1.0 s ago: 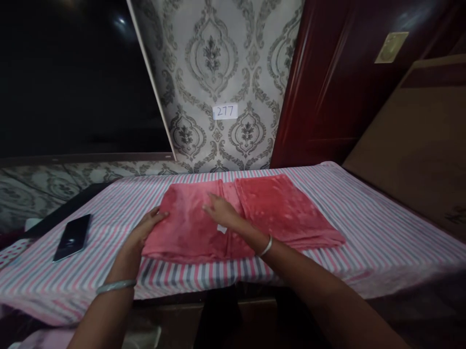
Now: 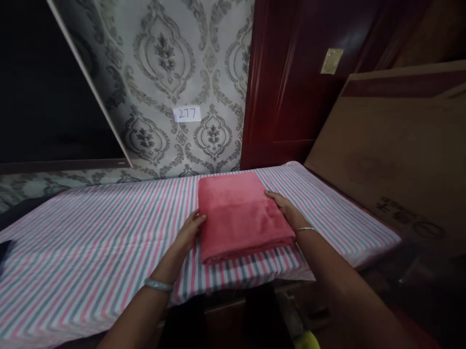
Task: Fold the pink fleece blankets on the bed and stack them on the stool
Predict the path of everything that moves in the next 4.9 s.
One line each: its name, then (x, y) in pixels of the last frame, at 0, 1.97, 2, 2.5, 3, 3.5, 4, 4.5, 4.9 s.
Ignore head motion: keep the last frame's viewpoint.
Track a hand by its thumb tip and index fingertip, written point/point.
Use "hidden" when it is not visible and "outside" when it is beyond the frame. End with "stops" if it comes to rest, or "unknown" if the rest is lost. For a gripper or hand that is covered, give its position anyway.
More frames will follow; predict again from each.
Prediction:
pink fleece blanket: (239, 215) (208, 230) (208, 230) (201, 228) (192, 227) (198, 230) stops
left hand: (208, 214)/(203, 208) (151, 249)/(153, 246) (155, 250)/(156, 247) (159, 224)/(138, 212) (144, 233)/(141, 226) (135, 258)/(132, 256) (135, 266)/(131, 268) (132, 260)/(131, 265) (170, 197)/(169, 190)
right hand: (263, 193)/(261, 194) (259, 190)/(260, 189) (258, 188)/(257, 188) (245, 185)/(247, 181) (259, 231)/(257, 227) (244, 230)/(243, 218) (245, 234)/(246, 219) (245, 227)/(246, 213) (208, 185)/(211, 178)

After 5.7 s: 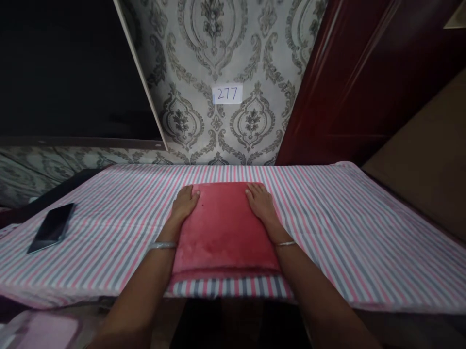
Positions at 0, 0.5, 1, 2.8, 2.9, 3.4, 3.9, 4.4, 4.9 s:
left hand: (198, 191)/(192, 186) (204, 221)/(198, 200) (204, 245)/(197, 219) unknown
right hand: (247, 190)/(247, 184) (251, 220)/(249, 202) (253, 239)/(250, 220) (262, 265)/(259, 241) (262, 267)/(258, 242) (262, 272)/(258, 247) (267, 265)/(258, 243) (215, 268)/(205, 242) (217, 268)/(205, 246)

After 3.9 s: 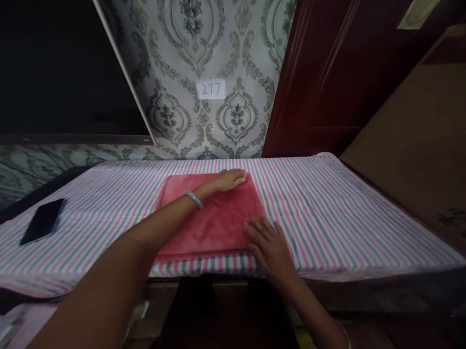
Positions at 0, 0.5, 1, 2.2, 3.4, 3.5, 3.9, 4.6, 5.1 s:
left hand: (246, 178)/(245, 173) (217, 187)/(222, 180) (217, 190)/(223, 180) (192, 190)/(197, 181) (182, 220)/(180, 202) (182, 205)/(181, 191) (192, 181)/(187, 178) (191, 185)/(187, 181) (198, 211)/(194, 191)
right hand: (246, 243)/(238, 226) (199, 249)/(191, 228) (202, 250)/(191, 231) (164, 258)/(153, 240) (231, 210)/(231, 196) (230, 195)/(230, 184) (225, 175)/(228, 173) (228, 180)/(230, 178) (223, 208)/(224, 192)

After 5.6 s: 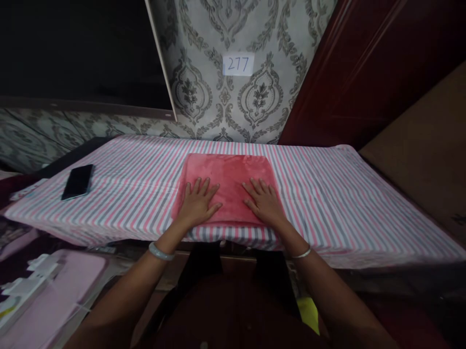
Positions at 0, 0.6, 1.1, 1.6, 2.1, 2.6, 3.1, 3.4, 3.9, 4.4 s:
left hand: (219, 203)/(217, 185) (232, 232)/(238, 213) (237, 229)/(241, 207) (236, 230)/(243, 211) (236, 230)/(243, 211) (208, 215)/(207, 199) (208, 218)/(207, 199) (207, 216)/(207, 198) (222, 195)/(226, 183) (238, 181)/(237, 169)
right hand: (243, 198)/(242, 184) (240, 221)/(236, 204) (237, 196)/(231, 185) (219, 169)/(218, 160) (220, 163)/(220, 157) (188, 177)/(185, 167) (189, 165)/(189, 160) (190, 163)/(191, 153) (241, 175)/(240, 166) (242, 181)/(241, 170)

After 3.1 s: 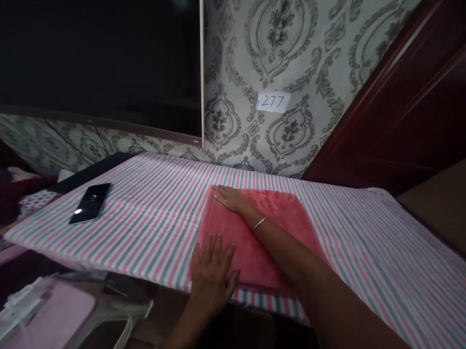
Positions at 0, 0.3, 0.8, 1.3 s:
left hand: (232, 268)/(234, 243) (232, 264)/(234, 242) (257, 245)/(260, 227) (269, 223)/(266, 206)
right hand: (213, 195)/(211, 187) (216, 193)/(216, 181) (273, 216)/(271, 203) (273, 222)/(270, 207)

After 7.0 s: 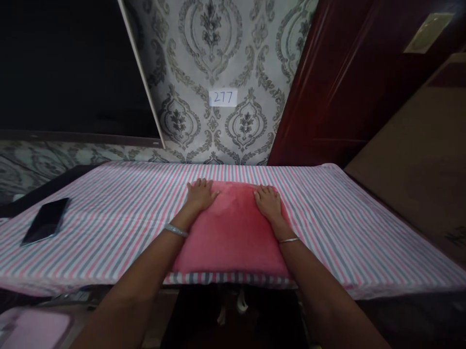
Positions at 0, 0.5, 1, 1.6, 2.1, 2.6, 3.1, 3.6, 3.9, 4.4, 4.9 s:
left hand: (218, 191)/(212, 183) (213, 190)/(209, 181) (255, 215)/(251, 200) (217, 211)/(210, 197) (214, 208)/(208, 195) (213, 204)/(210, 191) (216, 187)/(212, 185) (216, 187)/(213, 184) (217, 187)/(213, 183) (218, 187)/(214, 183) (242, 240)/(241, 218)
right hand: (255, 193)/(255, 187) (258, 190)/(256, 184) (259, 204)/(257, 194) (259, 205)/(257, 194) (256, 214)/(257, 200) (259, 209)/(259, 197) (255, 189)/(255, 187) (234, 188)/(234, 180) (244, 187)/(244, 183) (261, 186)/(258, 186) (258, 229)/(258, 213)

